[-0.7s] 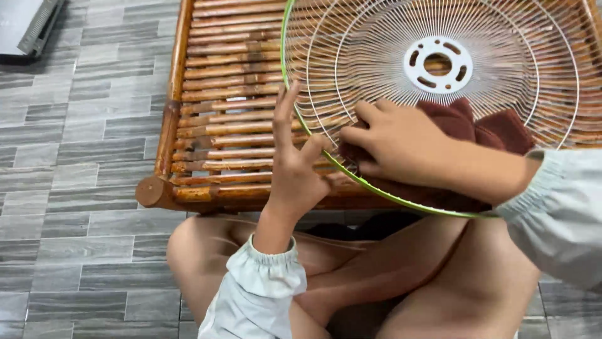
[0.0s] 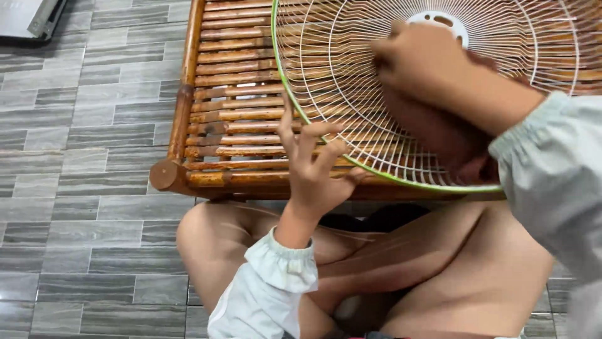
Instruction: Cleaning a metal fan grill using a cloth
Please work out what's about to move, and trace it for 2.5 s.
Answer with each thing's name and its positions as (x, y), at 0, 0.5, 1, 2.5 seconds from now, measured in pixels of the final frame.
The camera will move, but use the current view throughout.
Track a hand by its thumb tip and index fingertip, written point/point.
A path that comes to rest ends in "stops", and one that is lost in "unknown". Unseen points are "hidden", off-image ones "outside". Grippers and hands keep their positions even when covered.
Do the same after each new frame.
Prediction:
round white fan grill with green rim: (435, 45) (417, 33) (424, 48) (441, 69)
dark brown cloth: (442, 121) (437, 98) (444, 138) (452, 165)
left hand: (378, 164)/(348, 151) (379, 161)/(351, 149) (382, 166)/(351, 153) (335, 150)/(314, 145)
right hand: (381, 71)/(379, 54) (395, 56)/(388, 46) (381, 128)/(363, 109) (400, 118)/(374, 113)

